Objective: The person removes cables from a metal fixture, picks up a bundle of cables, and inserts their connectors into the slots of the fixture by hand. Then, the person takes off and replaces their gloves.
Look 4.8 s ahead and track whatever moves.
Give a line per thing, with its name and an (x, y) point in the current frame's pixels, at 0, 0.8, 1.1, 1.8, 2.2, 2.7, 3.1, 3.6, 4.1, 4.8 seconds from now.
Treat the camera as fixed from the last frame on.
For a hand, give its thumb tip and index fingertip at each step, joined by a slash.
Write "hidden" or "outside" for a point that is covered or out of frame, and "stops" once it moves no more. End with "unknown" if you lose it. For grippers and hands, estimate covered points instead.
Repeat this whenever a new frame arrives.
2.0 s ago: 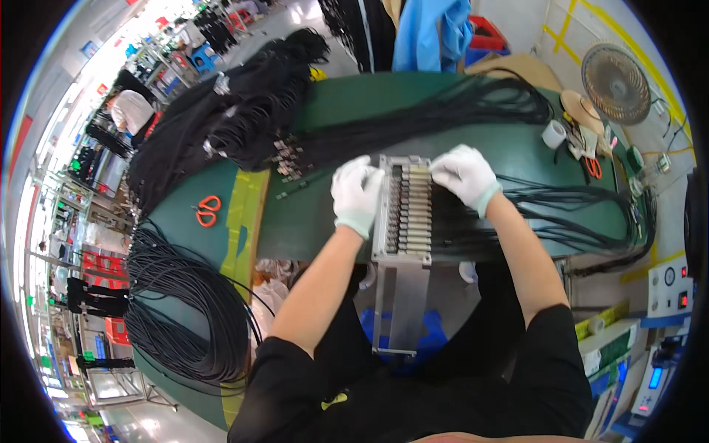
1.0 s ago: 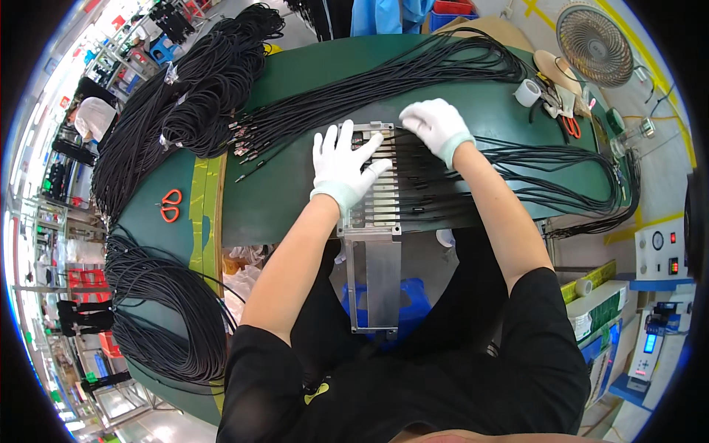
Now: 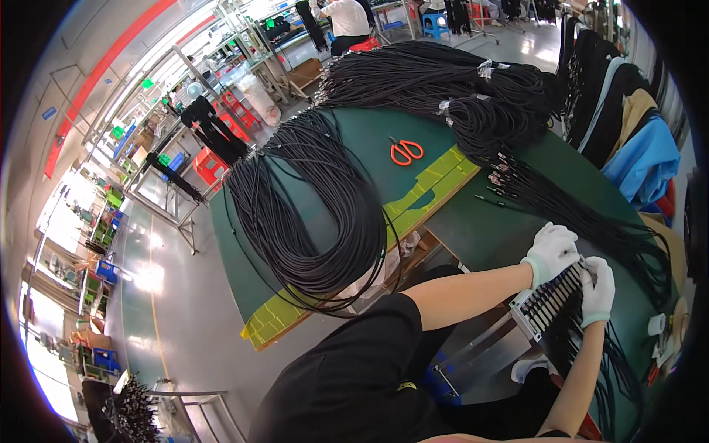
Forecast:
white glove with green cuff: (552, 253) (544, 249) (542, 248) (539, 249) (535, 245) (533, 245) (535, 244) (542, 257) (544, 257) (553, 257)
left hand: (575, 258)/(570, 257) (569, 249)/(561, 248) (567, 248)/(560, 246) (566, 248)/(564, 244) (560, 240)/(561, 237) (558, 241)/(559, 236) (560, 250)/(564, 242) (564, 277)/(572, 259) (564, 272)/(572, 259) (572, 274)/(577, 262)
right hand: (588, 273)/(590, 264) (595, 280)/(594, 272) (593, 278)/(592, 271) (597, 279)/(594, 274) (593, 274)/(590, 269) (592, 267)/(588, 264) (589, 266)/(585, 262) (582, 280)/(580, 272) stops

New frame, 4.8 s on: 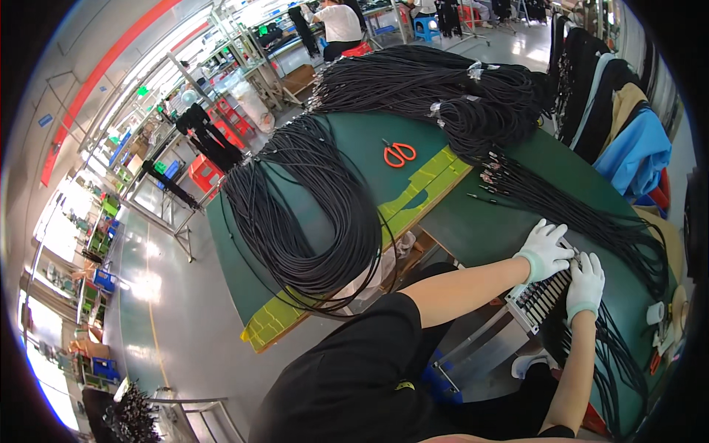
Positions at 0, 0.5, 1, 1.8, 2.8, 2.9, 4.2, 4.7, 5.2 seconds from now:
white glove with green cuff: (545, 250) (546, 250) (545, 250) (539, 317) (585, 342) (586, 342) (582, 344) stops
left hand: (565, 266)/(569, 254) (565, 265)/(570, 255) (564, 262)/(570, 255) (572, 297)/(598, 283) outside outside outside unknown
right hand: (577, 275)/(576, 262) (574, 278)/(573, 267) (567, 287)/(565, 277) (604, 283)/(590, 269) (629, 299)/(615, 286) (629, 297)/(614, 285) (624, 289)/(612, 286) (619, 284)/(608, 283) (616, 283)/(604, 283)

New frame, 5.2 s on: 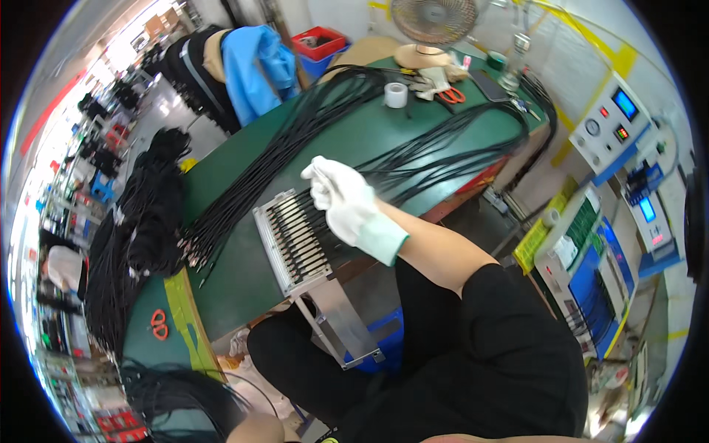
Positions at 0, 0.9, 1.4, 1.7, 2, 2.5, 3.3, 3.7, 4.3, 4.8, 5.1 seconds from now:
white glove with green cuff: (359, 216) (347, 231) (244, 258) (275, 256) (298, 224) (292, 233) stops
right hand: (315, 161)/(309, 177) (317, 161)/(305, 175) (291, 216)/(290, 170) (288, 249)/(280, 240) (295, 198)/(283, 199) (300, 198)/(289, 198) (297, 199)/(290, 203) (297, 200)/(285, 202) (295, 199)/(288, 203) (301, 198)/(290, 197) (301, 198)/(290, 195)

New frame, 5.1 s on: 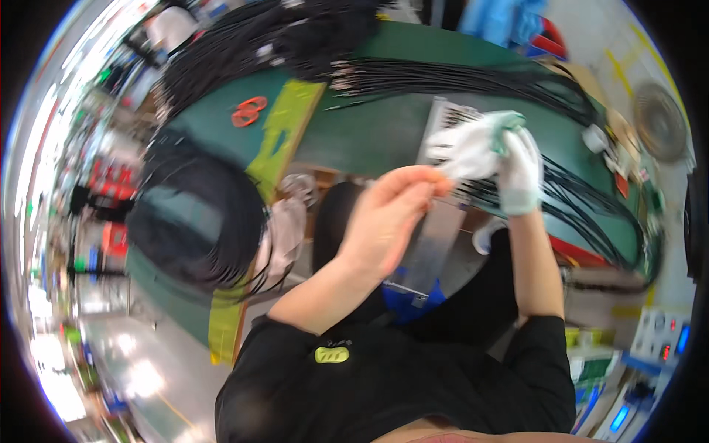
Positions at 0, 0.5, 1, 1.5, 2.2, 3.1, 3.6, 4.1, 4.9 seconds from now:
white glove with green cuff: (474, 145) (475, 146) (473, 148) (474, 149) (472, 148) (466, 144) (450, 139) (440, 140) (458, 147)
left hand: (421, 188)/(430, 181) outside outside/(487, 428) outside/(542, 441) (594, 376)/(542, 415) (483, 185)/(492, 163) (463, 182)/(467, 157) (446, 173)/(441, 172) (469, 181)/(462, 181)
right hand: (509, 132)/(498, 120) (506, 130)/(496, 119) (509, 130)/(500, 121) (510, 133)/(500, 122) (510, 132)/(500, 119) (501, 150)/(493, 139) (480, 149)/(476, 131) (470, 161)/(467, 147) (481, 147)/(481, 148)

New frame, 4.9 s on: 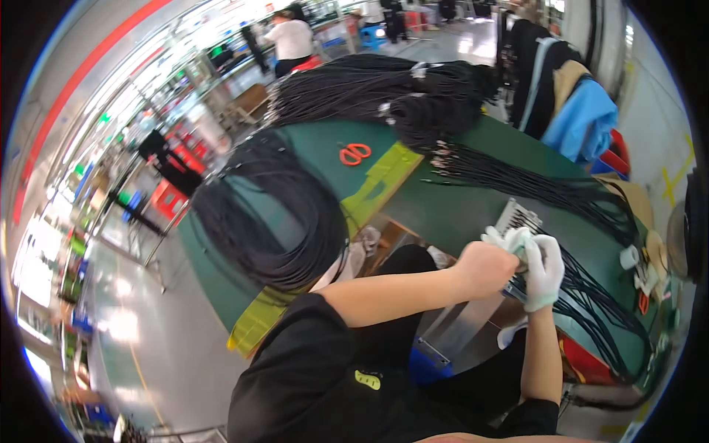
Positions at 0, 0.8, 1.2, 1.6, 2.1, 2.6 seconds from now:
hinged metal fixture lid: (460, 321) (460, 321) (460, 321) (460, 321) (463, 317) (527, 248)
white glove with green cuff: (510, 241) (498, 226) (499, 232) (486, 219) (431, 217) (432, 226)
left hand: (510, 272)/(505, 271) (520, 216)/(531, 224) (515, 222)/(509, 204) (473, 172)/(513, 175) (439, 184)/(455, 188) (450, 198)/(462, 202)
right hand: (527, 245)/(527, 246) (501, 265)/(506, 258) (471, 271)/(477, 263) (450, 284)/(453, 271) (469, 332)/(450, 314) (519, 262)/(537, 235)

